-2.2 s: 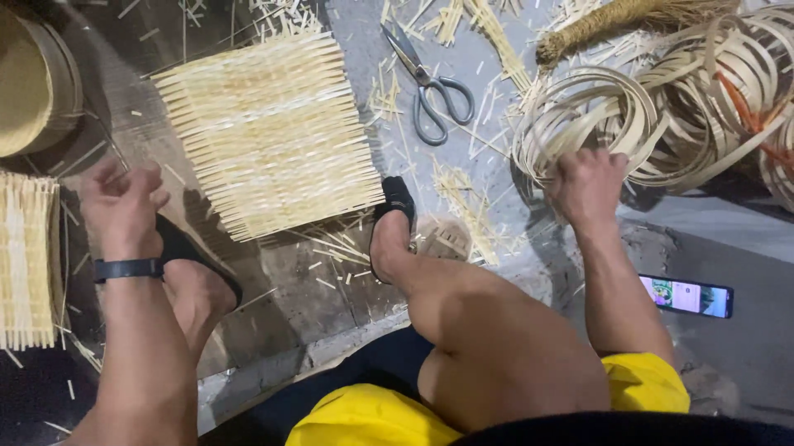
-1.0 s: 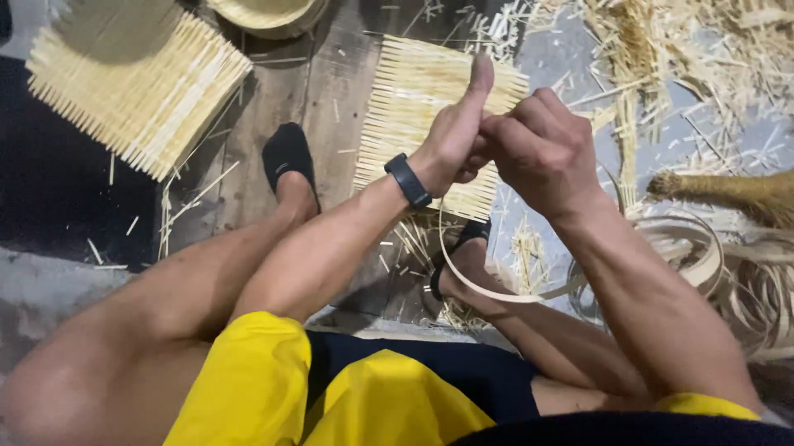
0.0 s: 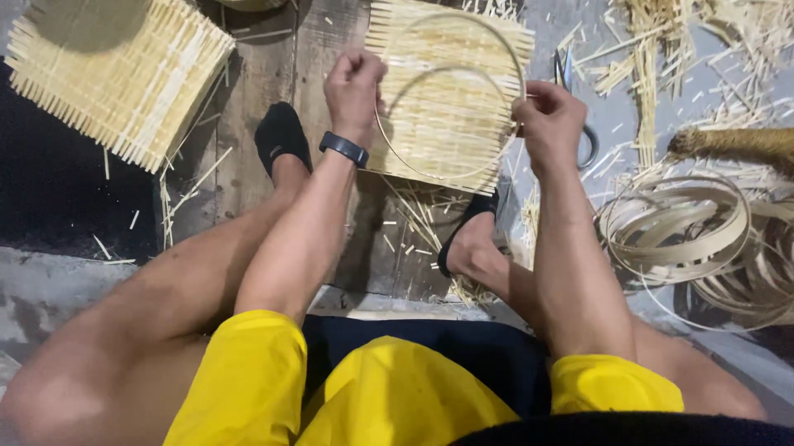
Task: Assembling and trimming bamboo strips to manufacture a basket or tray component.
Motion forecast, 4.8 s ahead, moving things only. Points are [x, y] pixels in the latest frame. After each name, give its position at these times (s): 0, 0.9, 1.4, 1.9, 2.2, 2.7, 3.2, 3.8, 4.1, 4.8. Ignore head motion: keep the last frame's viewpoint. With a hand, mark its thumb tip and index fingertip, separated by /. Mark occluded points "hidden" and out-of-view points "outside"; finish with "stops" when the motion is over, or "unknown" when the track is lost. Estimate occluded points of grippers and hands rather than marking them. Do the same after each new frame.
bamboo hoop: [449, 97] [437, 109] [436, 115] [437, 114] [440, 114] [434, 124] [441, 100] [445, 93] [435, 101] [439, 107]
woven bamboo mat: [447, 94] [447, 94] [447, 94] [443, 106] [439, 109] [434, 121] [443, 100] [448, 89] [439, 100] [440, 106]
metal scissors: [568, 99] [568, 99] [568, 99] [568, 99] [568, 99] [568, 99] [563, 118] [553, 152] [570, 109] [499, 141]
left hand: [372, 56]/[376, 59] [376, 95]/[369, 90] [375, 103]/[365, 97] [438, 54]/[438, 57] [441, 52]/[442, 51] [431, 52]/[423, 54] [413, 146]/[425, 134] [463, 120]/[420, 44] [437, 147]/[458, 69] [465, 147]/[450, 75]
right hand: [517, 102]/[521, 88] [499, 109]/[502, 109] [497, 121]/[502, 118] [390, 178]/[402, 126] [442, 97]/[447, 70] [479, 53]/[479, 75] [573, 157]/[584, 149] [548, 164]/[553, 159] [533, 129]/[540, 136] [496, 160]/[524, 153]

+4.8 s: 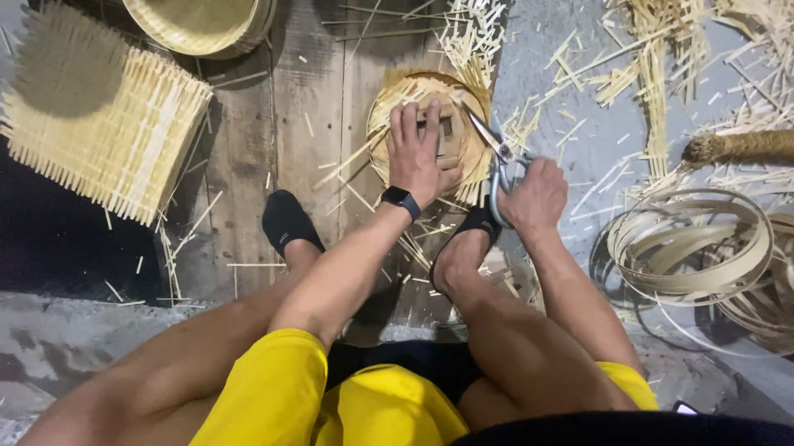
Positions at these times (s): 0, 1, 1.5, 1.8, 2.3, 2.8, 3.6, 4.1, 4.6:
bamboo hoop: [428, 134] [431, 139] [424, 152] [427, 146] [429, 142] [427, 146] [431, 148] [428, 146] [421, 147]
woven bamboo mat: [428, 134] [432, 139] [424, 152] [427, 146] [429, 142] [425, 145] [432, 148] [428, 145] [421, 147]
round wooden mold with handle: [428, 136] [433, 139] [425, 152] [428, 146] [429, 143] [428, 146] [433, 149] [428, 146] [421, 147]
metal scissors: [505, 155] [539, 128] [507, 136] [510, 136] [500, 125] [513, 136] [509, 126] [499, 126] [492, 126]
left hand: [461, 172]/[436, 101] [456, 147]/[393, 67] [442, 183]/[404, 94] [429, 171]/[418, 108] [461, 170]/[440, 124] [446, 191]/[452, 137] [442, 192]/[436, 109] [441, 199]/[451, 121] [447, 184]/[435, 108]
right hand: [501, 177]/[532, 168] [542, 155]/[559, 148] [532, 149]/[546, 144] [504, 155]/[545, 142] [511, 149]/[539, 136] [528, 145]/[544, 140] [519, 141]/[546, 131] [500, 147]/[542, 127] [507, 140]/[535, 123]

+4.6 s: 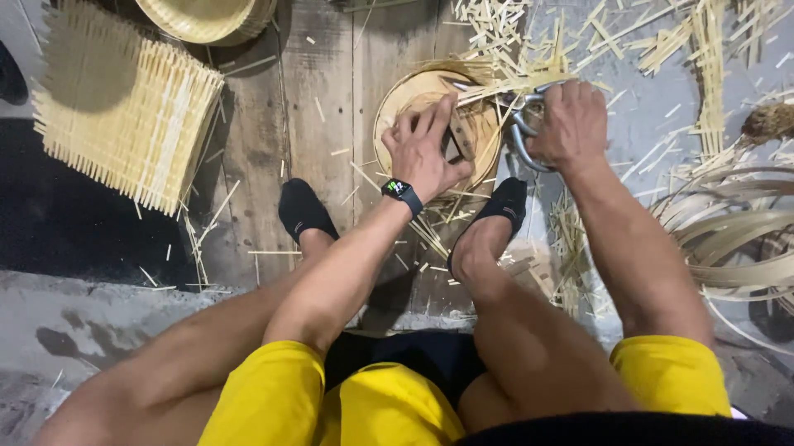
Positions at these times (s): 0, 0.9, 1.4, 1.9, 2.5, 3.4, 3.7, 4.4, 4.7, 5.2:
bamboo hoop: [437, 133] [433, 140] [438, 132] [455, 153] [461, 160] [465, 132] [459, 129] [404, 119] [387, 44] outside
woven bamboo mat: [437, 133] [433, 140] [438, 132] [456, 152] [461, 160] [462, 131] [456, 129] [403, 119] [386, 44] outside
round wooden mold with handle: [437, 133] [433, 140] [438, 135] [454, 157] [461, 160] [474, 129] [467, 128] [603, 139] [601, 137] [603, 127]
metal scissors: [515, 108] [522, 113] [631, 88] stops
left hand: [465, 171]/[452, 91] [431, 195]/[474, 126] [431, 77]/[420, 50] [485, 95]/[478, 85] [412, 133]/[404, 129] [430, 165]/[423, 133] [404, 126]/[416, 121] [471, 154]/[455, 117] [373, 132]/[381, 110] [241, 33]/outside
right hand: [532, 123]/[564, 103] [542, 122]/[558, 107] [598, 127]/[648, 115] [512, 143]/[516, 146] [512, 168]/[512, 169] [454, 175]/[511, 116] [457, 159]/[486, 145] [588, 152]/[636, 141] [582, 149]/[632, 137] [586, 141]/[648, 133]

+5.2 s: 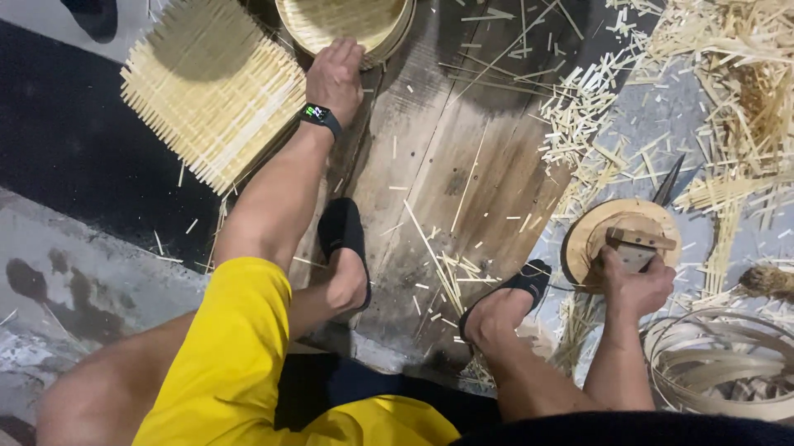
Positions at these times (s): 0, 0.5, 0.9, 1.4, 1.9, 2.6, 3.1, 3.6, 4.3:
bamboo hoop: [345, 10] [350, 23] [350, 29] stops
woven bamboo mat: [345, 15] [351, 28] stops
round wooden mold with handle: [623, 245] [637, 238] [514, 185] [510, 175] [510, 175] hidden hidden hidden hidden
woven bamboo mat: [217, 93] [217, 93] [217, 93] [227, 89] [450, 126] [527, 175] [524, 181] stops
bamboo hoop: hidden hidden hidden hidden hidden hidden hidden [769, 393] [606, 425]
left hand: [350, 76]/[358, 48] [366, 82]/[368, 43] [468, 164]/[465, 148] [263, 142]/[250, 127] [404, 166]/[412, 164] [450, 163]/[441, 158] [439, 143]/[409, 108] [434, 119]/[413, 75] [637, 227]/[585, 293]
right hand: [605, 253]/[655, 260] [624, 253]/[645, 252] [547, 222]/[534, 222] [546, 227]/[531, 236] [607, 225]/[577, 218] [558, 224]/[566, 219] [673, 391]/[710, 367] [747, 371]/[763, 372] [609, 309]/[623, 315]

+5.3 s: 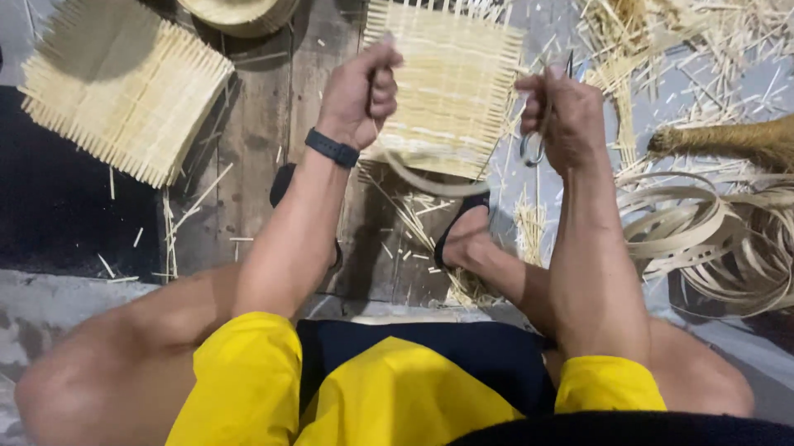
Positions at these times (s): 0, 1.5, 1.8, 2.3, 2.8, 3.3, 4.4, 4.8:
round wooden mold with handle: hidden hidden hidden hidden hidden hidden [421, 99] [442, 92]
metal scissors: [542, 130] [542, 130] [542, 130] [542, 130] [542, 130] [542, 130] [555, 129] [557, 149]
woven bamboo mat: [440, 87] [440, 87] [440, 87] [454, 96] [445, 91] [430, 121] [429, 96] [450, 88]
bamboo hoop: [457, 124] [432, 115] [432, 111] [441, 125] [431, 102] [429, 124] [421, 100] [442, 94]
left hand: [394, 48]/[397, 75] [368, 101]/[364, 101] [372, 104]/[364, 102] [436, 57]/[434, 39] [427, 52]/[424, 52] [425, 62]/[409, 82] [461, 120]/[411, 63] [449, 129]/[474, 68]
right hand: [555, 67]/[523, 88] [488, 119]/[495, 117] [491, 117]/[494, 115] [394, 176]/[403, 130] [391, 163]/[395, 117] [457, 59]/[455, 80] [541, 163]/[568, 158] [538, 152]/[546, 164]

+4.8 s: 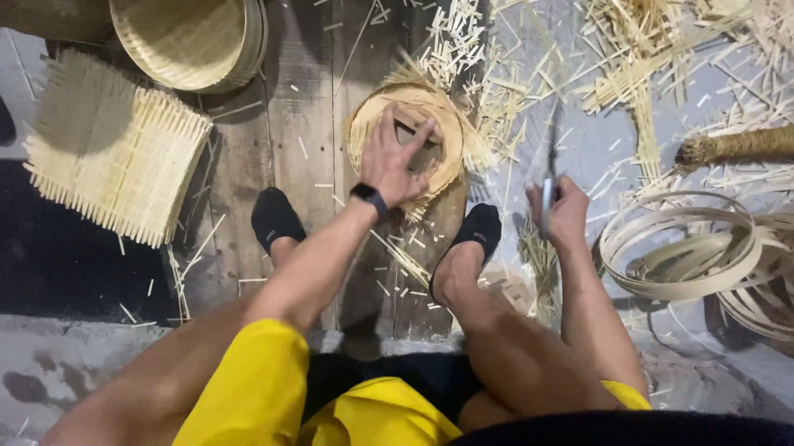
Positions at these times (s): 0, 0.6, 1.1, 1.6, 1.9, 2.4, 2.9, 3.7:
round wooden mold with handle: [406, 142] [406, 157] [409, 168] [411, 166] [413, 165] [403, 170] [405, 164] [398, 163]
metal scissors: [550, 180] [489, 152] [476, 148] [483, 148] [476, 140] [476, 151] [484, 145] [479, 143]
woven bamboo mat: [411, 140] [406, 156] [409, 168] [408, 161] [411, 161] [403, 166] [405, 163] [398, 161]
bamboo hoop: [406, 144] [406, 158] [409, 169] [411, 167] [413, 166] [403, 170] [405, 164] [398, 163]
left hand: [422, 175]/[433, 119] [443, 173]/[409, 118] [432, 203]/[434, 141] [424, 195]/[398, 128] [416, 206]/[411, 133] [418, 212]/[426, 129] [419, 201]/[395, 121] [425, 194]/[421, 136]
right hand: [528, 185]/[540, 195] [507, 173]/[516, 163] [488, 170]/[520, 150] [504, 160]/[521, 150] [489, 162]/[517, 146] [506, 166]/[517, 155] stops

